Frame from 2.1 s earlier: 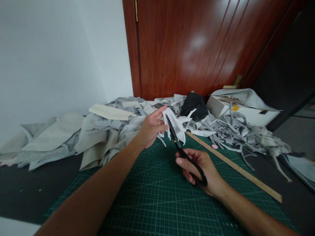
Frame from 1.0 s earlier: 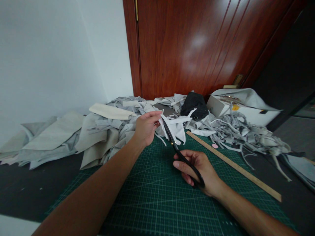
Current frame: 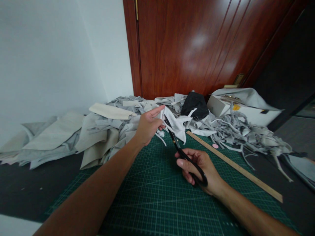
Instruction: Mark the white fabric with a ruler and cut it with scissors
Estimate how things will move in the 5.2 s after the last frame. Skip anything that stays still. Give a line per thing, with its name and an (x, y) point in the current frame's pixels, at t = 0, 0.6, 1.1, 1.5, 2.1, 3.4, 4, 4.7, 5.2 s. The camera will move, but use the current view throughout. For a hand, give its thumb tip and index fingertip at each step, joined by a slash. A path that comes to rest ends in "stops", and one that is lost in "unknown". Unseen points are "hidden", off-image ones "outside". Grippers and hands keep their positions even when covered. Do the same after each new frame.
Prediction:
small white fabric piece: (168, 120) (167, 120) (172, 121) (172, 122) (173, 122) (169, 124) (167, 125) (163, 127) (163, 126)
left hand: (164, 123)/(166, 106) (165, 124)/(165, 105) (168, 126)/(168, 106) (169, 126)/(170, 106) (171, 127)/(172, 105) (166, 113)/(166, 109) (163, 116)/(164, 110) (163, 114)/(160, 112) (162, 114)/(161, 111)

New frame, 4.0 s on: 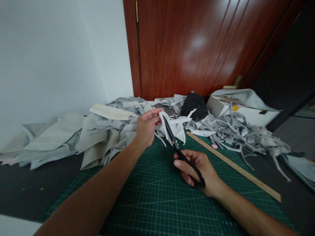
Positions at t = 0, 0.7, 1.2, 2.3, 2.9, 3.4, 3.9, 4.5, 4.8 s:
small white fabric piece: (166, 125) (163, 128) (163, 127) (164, 125) (166, 123) (167, 120) (171, 120) stops
left hand: (162, 116)/(164, 110) (163, 115)/(160, 112) (162, 114)/(161, 112) (161, 120)/(165, 113) (166, 120)/(165, 108) (169, 122)/(167, 105) (173, 124)/(170, 107) stops

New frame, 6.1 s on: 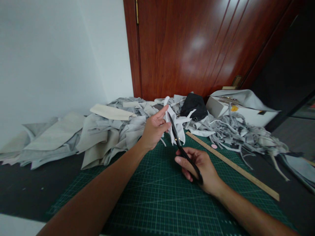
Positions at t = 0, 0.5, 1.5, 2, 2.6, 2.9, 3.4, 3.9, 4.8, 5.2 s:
small white fabric piece: (171, 120) (171, 123) (167, 128) (162, 131) (161, 129) (162, 130) (162, 129) (164, 120) (164, 122) (169, 121)
left hand: (174, 124)/(170, 105) (172, 126)/(172, 106) (165, 116)/(160, 115) (162, 113)/(159, 118) (163, 113)/(158, 111) (160, 117)/(163, 116) (163, 120)/(163, 112) (164, 123)/(164, 104) (165, 126)/(165, 102) (169, 130)/(169, 103)
right hand: (173, 158)/(176, 157) (173, 158)/(176, 157) (170, 165)/(173, 161) (169, 166)/(174, 161) (170, 165)/(173, 161) (170, 165)/(174, 160) (170, 163)/(174, 160) (172, 164)/(175, 160) stops

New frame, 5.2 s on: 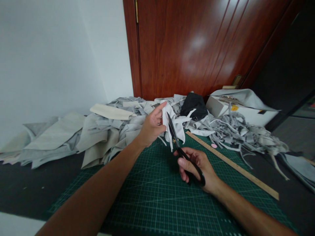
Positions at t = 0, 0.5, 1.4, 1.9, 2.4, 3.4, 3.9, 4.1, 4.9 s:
small white fabric piece: (168, 121) (168, 121) (168, 121) (169, 121) (168, 120) (168, 122) (165, 127) (164, 127) (160, 126)
left hand: (169, 129)/(168, 102) (170, 130)/(169, 103) (170, 129)/(169, 102) (170, 130)/(169, 102) (170, 128)/(168, 101) (170, 127)/(169, 105) (165, 112)/(162, 115) (163, 113)/(158, 112) (160, 115)/(154, 108)

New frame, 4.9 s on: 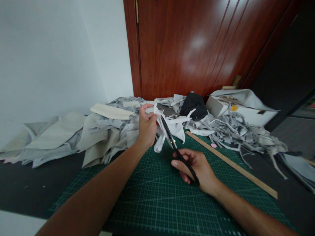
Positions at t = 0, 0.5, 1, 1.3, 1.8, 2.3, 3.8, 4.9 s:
small white fabric piece: (160, 126) (162, 128) (162, 123) (162, 120) (162, 116) (168, 120) stops
left hand: (160, 115)/(154, 108) (161, 113)/(160, 113) (164, 120)/(158, 106) (164, 121)/(159, 103) (165, 121)/(160, 101) (175, 125)/(167, 104) stops
right hand: (168, 164)/(173, 159) (169, 163)/(174, 160) (169, 163)/(174, 159) (170, 164)/(174, 159) (169, 168)/(173, 161) (171, 164)/(175, 158) (176, 157)/(177, 156) (171, 160)/(176, 156)

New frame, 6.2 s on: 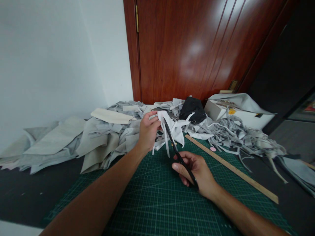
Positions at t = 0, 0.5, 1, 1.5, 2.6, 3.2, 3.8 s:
small white fabric piece: (164, 123) (164, 125) (163, 126) (164, 129) (172, 125) stops
left hand: (164, 122)/(159, 113) (164, 118)/(161, 119) (161, 122)/(162, 110) (166, 120)/(165, 115) (178, 129)/(168, 113) (178, 130)/(173, 115) (175, 129)/(172, 116)
right hand: (170, 165)/(174, 162) (169, 167)/(174, 162) (169, 166)/(174, 163) (168, 167)/(174, 162) (177, 159)/(177, 159) (175, 157)/(177, 158) (175, 157)/(178, 157)

